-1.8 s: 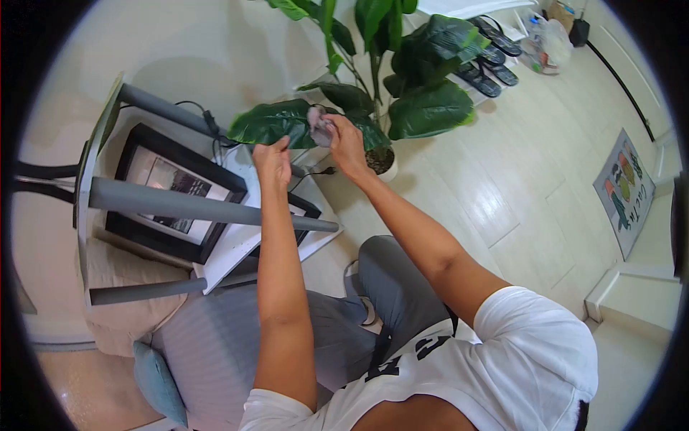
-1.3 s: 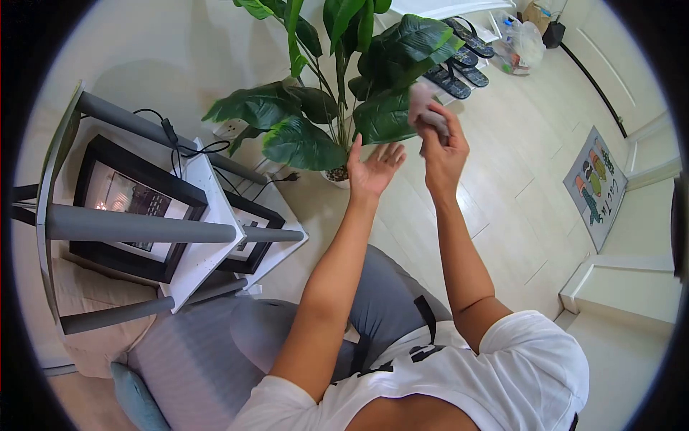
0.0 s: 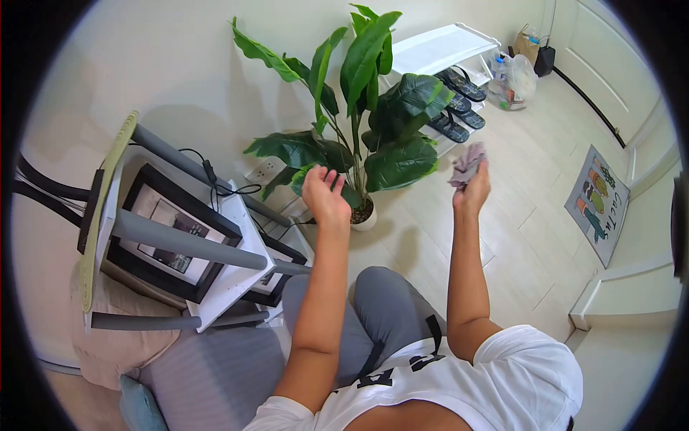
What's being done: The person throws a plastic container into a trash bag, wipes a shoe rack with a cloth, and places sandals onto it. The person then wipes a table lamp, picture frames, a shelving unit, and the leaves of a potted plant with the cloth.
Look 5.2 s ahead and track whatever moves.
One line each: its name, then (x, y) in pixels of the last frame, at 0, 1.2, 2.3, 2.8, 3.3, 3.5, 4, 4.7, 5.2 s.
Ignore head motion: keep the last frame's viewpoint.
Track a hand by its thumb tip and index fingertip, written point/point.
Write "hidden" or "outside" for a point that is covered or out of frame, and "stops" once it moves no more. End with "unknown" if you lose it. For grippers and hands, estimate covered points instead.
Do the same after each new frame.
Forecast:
gray-pink cleaning cloth: (466, 166) (361, 76) (220, 44) (275, 55) (308, 33) outside (265, 31) (340, 38) (278, 72)
potted plant with large green leaves: (353, 131) (316, 123) (304, 97) (309, 108) (300, 112) (299, 112) (306, 116) (329, 118) (330, 117)
left hand: (318, 161)/(317, 166) (308, 121)/(319, 106) (258, 79)/(250, 68) (283, 80)/(270, 60) (261, 48)/(258, 41) (278, 42)/(278, 35) (263, 53)/(276, 41) (252, 82)/(263, 69) (276, 69)/(300, 70)
right hand: (484, 157)/(475, 149) (367, 75)/(365, 66) (212, 63)/(214, 50) (267, 58)/(279, 48) (286, 30)/(293, 23) (254, 4)/outside (290, 48)/(259, 31) (336, 29)/(334, 34) (289, 105)/(286, 87)

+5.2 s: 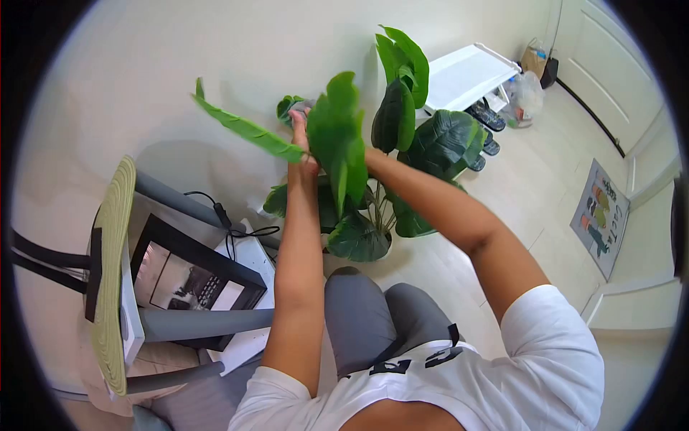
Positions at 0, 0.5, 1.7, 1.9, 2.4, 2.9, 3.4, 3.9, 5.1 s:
gray-pink cleaning cloth: (300, 107) (283, 116) (318, 142) (317, 154) (363, 143) (353, 121) (364, 103) (437, 155) (343, 115)
potted plant with large green leaves: (366, 167) (367, 168) (376, 166) (376, 166) (357, 168) (357, 176) (360, 177) (366, 172) (351, 185)
left hand: (298, 103)/(327, 105) (287, 127)/(315, 116) (398, 143)/(378, 135) (381, 132)/(367, 137) (367, 150)/(367, 136) (368, 151)/(361, 139) (366, 146)/(363, 139) (366, 145)/(367, 137) (319, 150)/(332, 136)
right hand: (315, 148)/(309, 125) (294, 143)/(290, 116) (323, 140)/(319, 113) (327, 142)/(319, 118) (384, 161)/(368, 141) (377, 137)/(363, 120) (383, 116)/(367, 101) (443, 162)/(443, 145) (355, 139)/(352, 120)

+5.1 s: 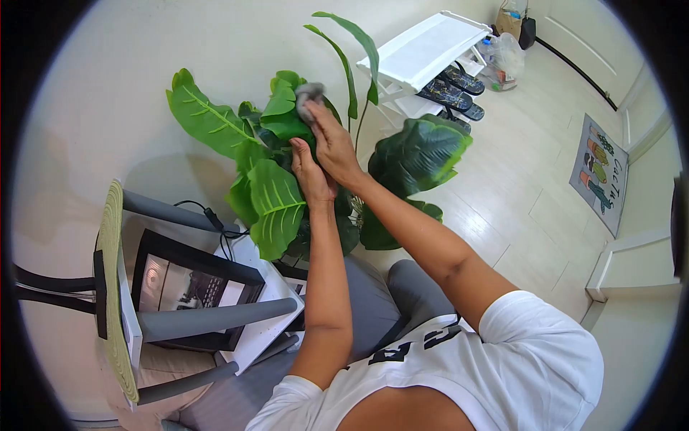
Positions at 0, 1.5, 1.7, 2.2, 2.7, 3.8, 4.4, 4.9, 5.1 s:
gray-pink cleaning cloth: (309, 100) (256, 59) (271, 94) (285, 95) (353, 38) (298, 96) (313, 69) (323, 85) (363, 97)
potted plant with large green leaves: (328, 167) (308, 168) (308, 166) (308, 169) (311, 160) (307, 166) (307, 168) (316, 165) (320, 168)
left hand: (290, 138)/(303, 123) (314, 119)/(295, 100) (298, 121)/(283, 104) (274, 111)/(284, 95) (282, 93)/(281, 80) (281, 89)/(286, 87) (292, 90)/(284, 86) (298, 87)/(294, 82) (294, 78)/(292, 75)
right hand: (324, 121)/(318, 103) (270, 84)/(257, 70) (288, 123)/(275, 105) (299, 120)/(287, 102) (353, 46)/(346, 42) (306, 83)/(295, 69) (318, 76)/(311, 61) (319, 97)/(315, 81) (370, 95)/(362, 80)

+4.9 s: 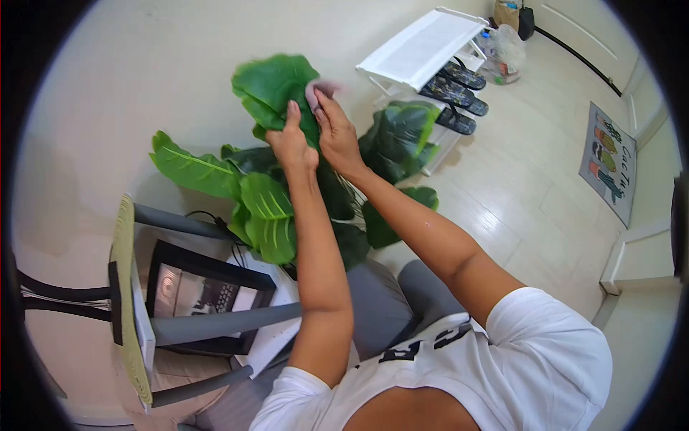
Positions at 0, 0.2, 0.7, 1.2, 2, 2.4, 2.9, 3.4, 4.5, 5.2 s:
gray-pink cleaning cloth: (319, 94) (357, 103) (373, 110) (365, 121) (430, 140) (438, 131) (379, 148) hidden hidden hidden
left hand: (294, 98)/(291, 93) (290, 89)/(288, 86) (367, 142)/(343, 134) (369, 156)/(369, 137) (340, 159)/(353, 146) (325, 168)/(343, 148) (316, 176)/(339, 154) (312, 176)/(349, 155) (373, 151)/(371, 142) (361, 160)/(371, 152)
right hand: (315, 106)/(310, 90) (364, 101)/(356, 86) (386, 114)/(376, 102) (376, 137)/(369, 123) (431, 137)/(430, 129) (431, 157)/(435, 136) (386, 180)/(371, 159) (376, 162)/(369, 144) (384, 177)/(374, 164) (370, 184)/(371, 163)

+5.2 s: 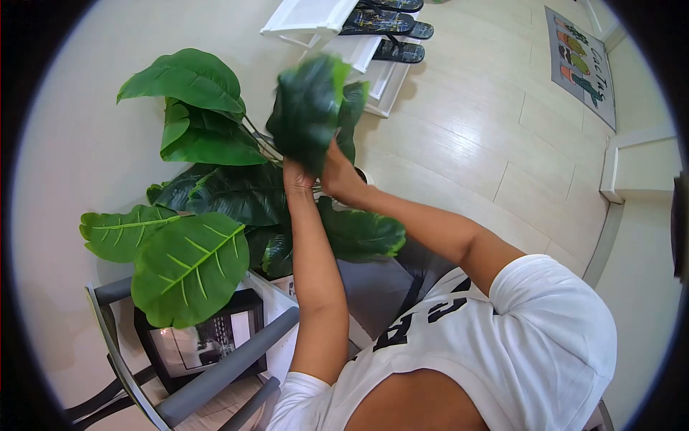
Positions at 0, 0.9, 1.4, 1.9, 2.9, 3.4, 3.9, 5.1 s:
gray-pink cleaning cloth: hidden (360, 117) hidden hidden (400, 146) (433, 139) (362, 217) (368, 233)
left hand: (295, 137)/(304, 123) (295, 127)/(301, 114) (307, 128)/(312, 115) (311, 131)/(312, 119) (303, 153)/(324, 157) (305, 205)/(314, 199) (349, 271)/(342, 259) (340, 281)/(328, 272)
right hand: (315, 161)/(306, 137) (353, 119)/(353, 102) (328, 154)/(319, 136) (324, 122)/(322, 108) (408, 137)/(397, 128) (435, 119)/(432, 115) (362, 184)/(357, 180) (365, 210)/(353, 221)

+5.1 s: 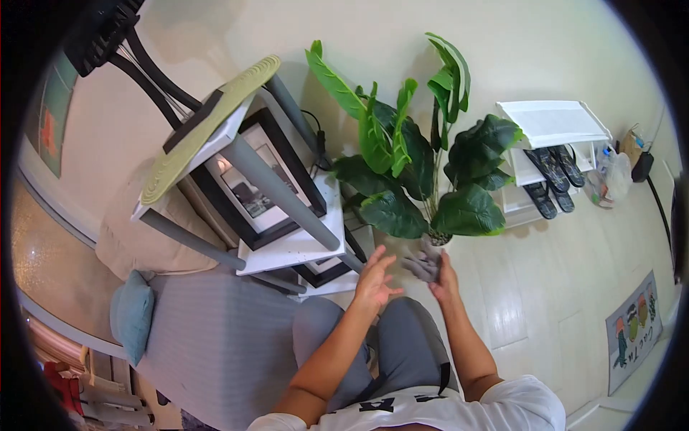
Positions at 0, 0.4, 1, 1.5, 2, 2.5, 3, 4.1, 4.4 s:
gray-pink cleaning cloth: (425, 262) (392, 266) (365, 282) (375, 280) (369, 256) (326, 146) (324, 143) hidden hidden
potted plant with large green leaves: (425, 162) (425, 162) (432, 180) (416, 185) stops
left hand: (395, 255)/(388, 247) (385, 257)/(389, 247) (353, 271)/(362, 263) (366, 267)/(373, 255) (347, 255)/(345, 245) (332, 251)/(329, 242) (325, 251)/(326, 242) (347, 268)/(348, 256) (332, 273)/(330, 258)
right hand: (441, 247)/(426, 246) (436, 235)/(425, 242) (438, 236)/(438, 238) (431, 243)/(433, 246) (369, 244)/(367, 231) (327, 123)/(328, 119) (314, 134)/(326, 122) (383, 223)/(381, 223) (381, 219)/(380, 220)

